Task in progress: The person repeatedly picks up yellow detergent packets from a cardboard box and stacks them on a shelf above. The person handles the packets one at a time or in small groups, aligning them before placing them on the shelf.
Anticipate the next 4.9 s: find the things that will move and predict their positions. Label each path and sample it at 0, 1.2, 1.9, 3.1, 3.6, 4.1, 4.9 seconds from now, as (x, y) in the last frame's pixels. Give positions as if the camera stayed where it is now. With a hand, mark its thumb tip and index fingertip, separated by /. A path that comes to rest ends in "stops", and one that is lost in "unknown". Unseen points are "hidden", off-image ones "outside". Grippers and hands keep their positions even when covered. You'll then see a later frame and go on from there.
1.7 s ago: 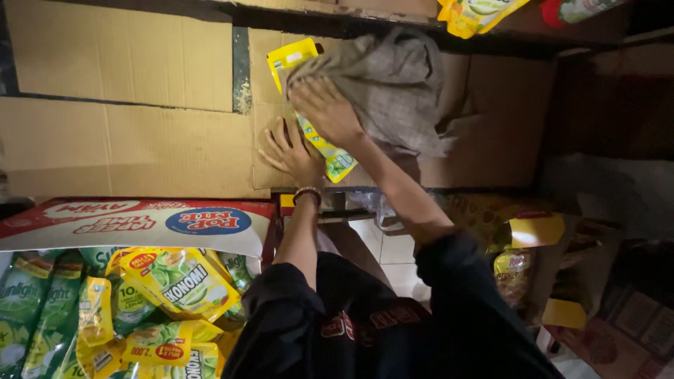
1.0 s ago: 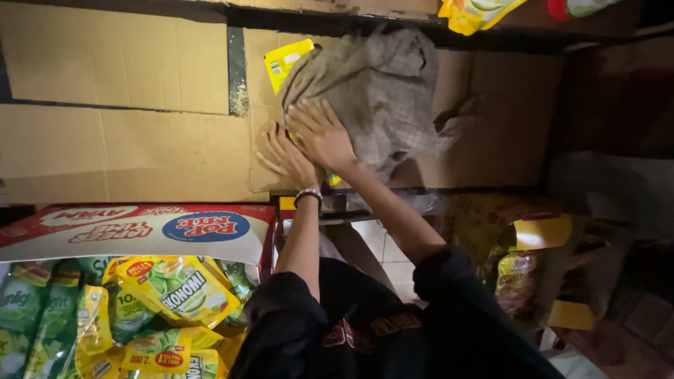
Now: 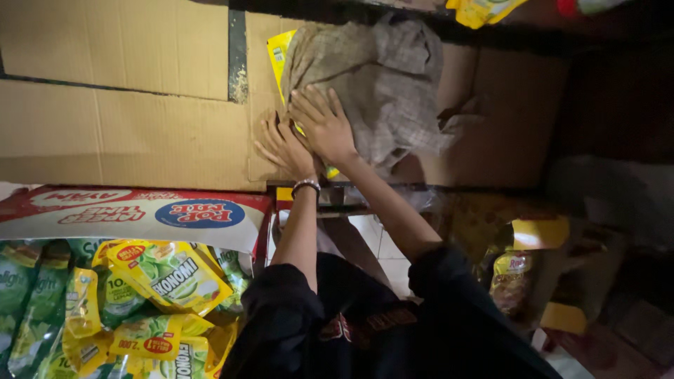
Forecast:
grey cloth rag: (374, 86) (400, 83) (378, 89) (410, 88) (407, 94) (388, 105) (389, 82)
stack of yellow detergent packets: (289, 84) (313, 99) (301, 108) (322, 106) (319, 105) (303, 98) (303, 104)
left hand: (296, 124)/(286, 115) (295, 129)/(284, 110) (292, 137)/(288, 111) (316, 129)/(285, 112) (320, 130)/(284, 114) (317, 132)/(284, 113) (317, 126)/(283, 111)
right hand: (300, 128)/(292, 107) (349, 93)/(351, 65) (324, 132)/(306, 112) (395, 142)/(398, 117) (370, 121)/(369, 92) (351, 162)/(339, 137) (316, 81)/(320, 48)

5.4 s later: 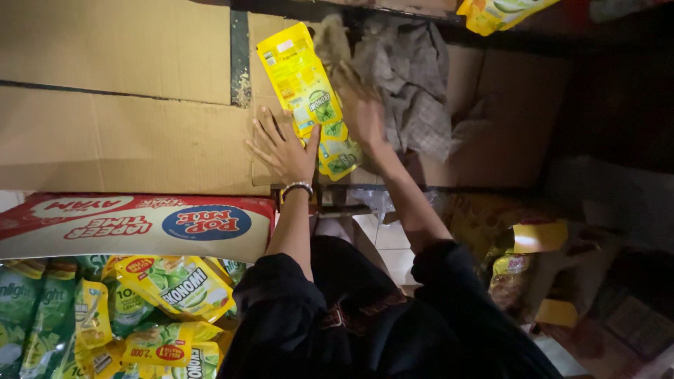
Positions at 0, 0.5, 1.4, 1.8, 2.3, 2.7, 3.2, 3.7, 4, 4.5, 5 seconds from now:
grey cloth rag: (405, 84) (400, 76) (370, 80) (370, 87) (390, 95) (407, 90) (397, 98) (401, 99) (393, 109) (387, 113) (387, 105)
stack of yellow detergent packets: (312, 103) (309, 101) (313, 133) (317, 146) (303, 103) (314, 107) (308, 105) (310, 105) (308, 105) (292, 86) (287, 92)
left hand: (317, 127)/(283, 111) (316, 125)/(282, 110) (317, 127)/(288, 105) (307, 132)/(286, 111) (313, 128)/(286, 106) (310, 129)/(283, 108) (312, 130)/(285, 109) (311, 130)/(285, 109) (310, 130)/(285, 108) (308, 132)/(285, 107) (299, 131)/(285, 109)
right hand: (343, 101)/(337, 80) (320, 68)/(307, 42) (284, 90)/(267, 58) (283, 101)/(270, 70) (340, 136)/(341, 114) (389, 116)/(392, 99) (357, 127)/(352, 107) (361, 134)/(362, 115) (361, 156)/(354, 140) (331, 167)/(324, 147) (323, 141)/(321, 118)

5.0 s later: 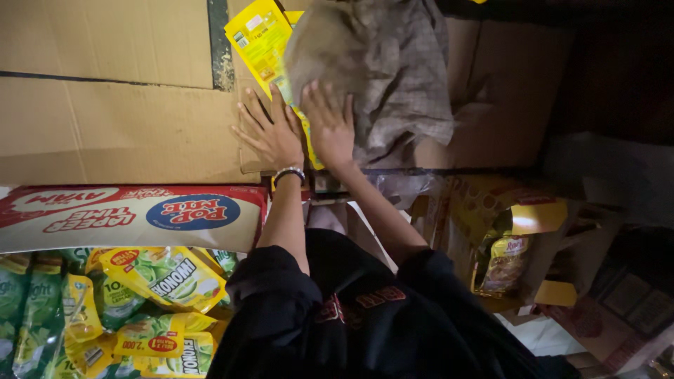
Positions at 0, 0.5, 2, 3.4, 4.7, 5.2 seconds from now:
grey cloth rag: (377, 76) (404, 85) (389, 56) (361, 46) (367, 64) (376, 61)
stack of yellow detergent packets: (272, 65) (301, 80) (291, 80) (302, 113) (269, 62) (281, 76)
right hand: (312, 117)/(309, 92) (368, 151)/(364, 133) (306, 43)/(310, 8) (255, 53)/(231, 26) (308, 103)/(291, 79) (304, 92)/(297, 61)

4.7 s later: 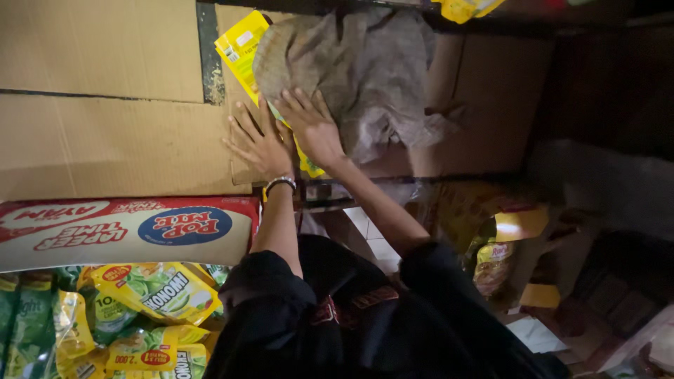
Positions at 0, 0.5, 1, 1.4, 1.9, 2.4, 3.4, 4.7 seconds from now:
grey cloth rag: (356, 79) (365, 76) (384, 86) (398, 98) (392, 101) (357, 101) (396, 116) (389, 119)
stack of yellow detergent packets: (258, 76) (270, 90) (290, 91) (302, 92) (298, 100) (262, 69) (313, 117) (288, 117)
left hand: (277, 120)/(259, 95) (277, 120)/(259, 95) (279, 121)/(260, 95) (289, 114)/(268, 90) (259, 189)/(287, 134) (257, 200)/(286, 142) (309, 147)/(319, 144) (286, 130)/(258, 81)
right hand: (298, 117)/(280, 94) (294, 106)/(286, 76) (338, 140)/(343, 113) (351, 143)/(360, 115) (363, 137)/(363, 116) (295, 143)/(281, 114) (398, 153)/(415, 136) (316, 142)/(334, 123)

